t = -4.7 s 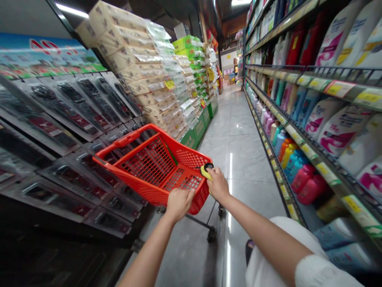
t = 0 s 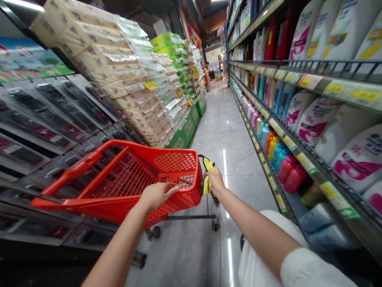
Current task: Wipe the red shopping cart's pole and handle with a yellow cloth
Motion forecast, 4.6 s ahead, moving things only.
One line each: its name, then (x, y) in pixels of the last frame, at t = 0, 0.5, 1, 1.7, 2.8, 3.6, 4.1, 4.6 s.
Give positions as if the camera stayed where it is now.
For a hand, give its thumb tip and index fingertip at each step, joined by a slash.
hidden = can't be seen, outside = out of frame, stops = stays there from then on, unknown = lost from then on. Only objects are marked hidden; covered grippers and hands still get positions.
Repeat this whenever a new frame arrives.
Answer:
red shopping cart: (143, 182) (140, 184) (139, 186) (137, 195) (141, 194) (143, 203) (139, 208) (136, 208)
yellow cloth with black trim: (208, 175) (202, 177) (203, 189) (206, 186) (211, 184) (207, 186) (197, 177) (187, 168)
left hand: (181, 188)/(177, 188) (177, 191)/(168, 198) (178, 189)/(170, 198) (186, 179)/(182, 188) (186, 177)/(182, 184) (189, 172)/(188, 180) (190, 170)/(190, 174) (149, 207)/(146, 217)
right hand: (207, 172)/(207, 166) (200, 176)/(198, 172) (200, 184)/(196, 180) (204, 180)/(201, 178) (207, 184)/(203, 172) (204, 186)/(202, 183) unknown

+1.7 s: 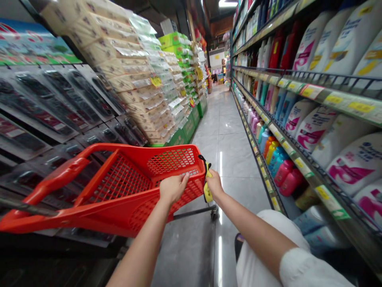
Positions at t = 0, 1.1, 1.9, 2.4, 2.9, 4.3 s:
red shopping cart: (140, 187) (144, 187) (145, 195) (141, 200) (139, 200) (138, 200)
yellow cloth with black trim: (207, 183) (212, 182) (207, 184) (198, 175) (189, 165) (160, 201)
left hand: (188, 174)/(183, 184) (188, 174)/(183, 180) (191, 169)/(189, 177) (193, 166)/(192, 171) (152, 199)/(147, 209) (159, 179)/(165, 197)

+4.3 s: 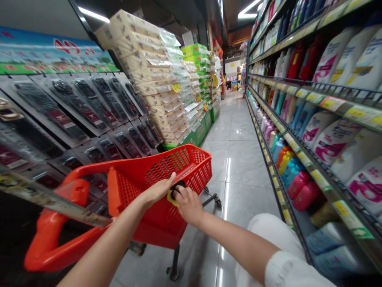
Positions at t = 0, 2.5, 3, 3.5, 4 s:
red shopping cart: (159, 188) (145, 201) (134, 209) (138, 203) (146, 197)
yellow cloth with black trim: (174, 194) (182, 188) (156, 217) (164, 208) (215, 167)
left hand: (178, 172)/(181, 190) (63, 202)/(96, 189) (52, 194)/(96, 205) (62, 184)/(110, 197) (64, 181)/(106, 201)
right hand: (181, 202)/(174, 191) (186, 191)/(178, 176) (155, 213)/(148, 193) (168, 207)/(159, 187) (213, 168)/(212, 160)

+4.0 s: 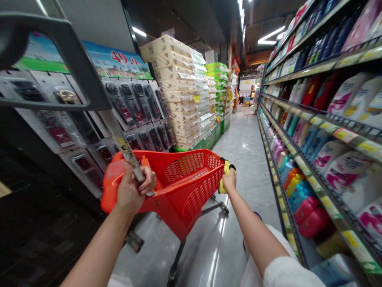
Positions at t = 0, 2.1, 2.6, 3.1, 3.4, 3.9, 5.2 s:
red shopping cart: (178, 186) (186, 179) (184, 180) (189, 179) (192, 178) (192, 182) (177, 182)
yellow cloth with black trim: (226, 175) (203, 188) (199, 179) (206, 178) (211, 185) (187, 229) (175, 192)
left hand: (128, 161)/(149, 183) (146, 156)/(168, 174) (147, 156)/(168, 173) (148, 160)/(167, 177) (154, 158)/(170, 177) stops
right hand: (225, 176)/(224, 168) (198, 199)/(203, 187) (195, 185)/(201, 173) (205, 179)/(211, 171) (208, 188)/(212, 178) (184, 229)/(191, 214) (175, 202)/(175, 181)

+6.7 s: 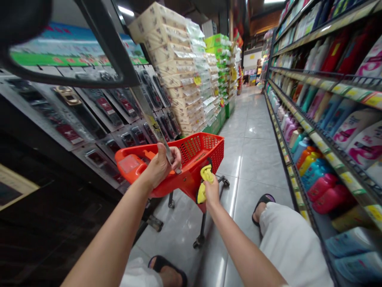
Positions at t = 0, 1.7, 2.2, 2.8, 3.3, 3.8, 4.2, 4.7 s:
red shopping cart: (188, 163) hidden hidden (167, 186) (168, 184) (175, 172) (178, 165) (185, 163)
yellow cloth with black trim: (205, 181) outside outside (117, 68) (153, 128) (194, 169) (210, 175) (212, 162)
right hand: (204, 183)/(205, 170) (74, 32)/outside (55, 30)/outside (123, 95)/(84, 71) (154, 153)/(140, 144) (200, 183)/(183, 176) (211, 173)/(209, 155) (212, 173)/(207, 155)

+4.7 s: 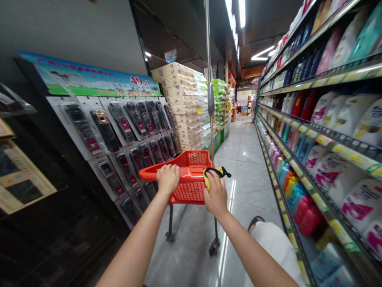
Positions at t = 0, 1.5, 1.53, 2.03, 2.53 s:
yellow cloth with black trim: (211, 176) (234, 165) (234, 165) (213, 162) (210, 167)
left hand: (178, 168)/(178, 170) (176, 174)/(173, 186) (176, 174)/(173, 186) (176, 174)/(175, 184) (178, 174)/(177, 185)
right hand: (210, 186)/(207, 171) (230, 160)/(225, 159) (229, 160)/(225, 160) (213, 163)/(208, 153) (209, 164)/(205, 161)

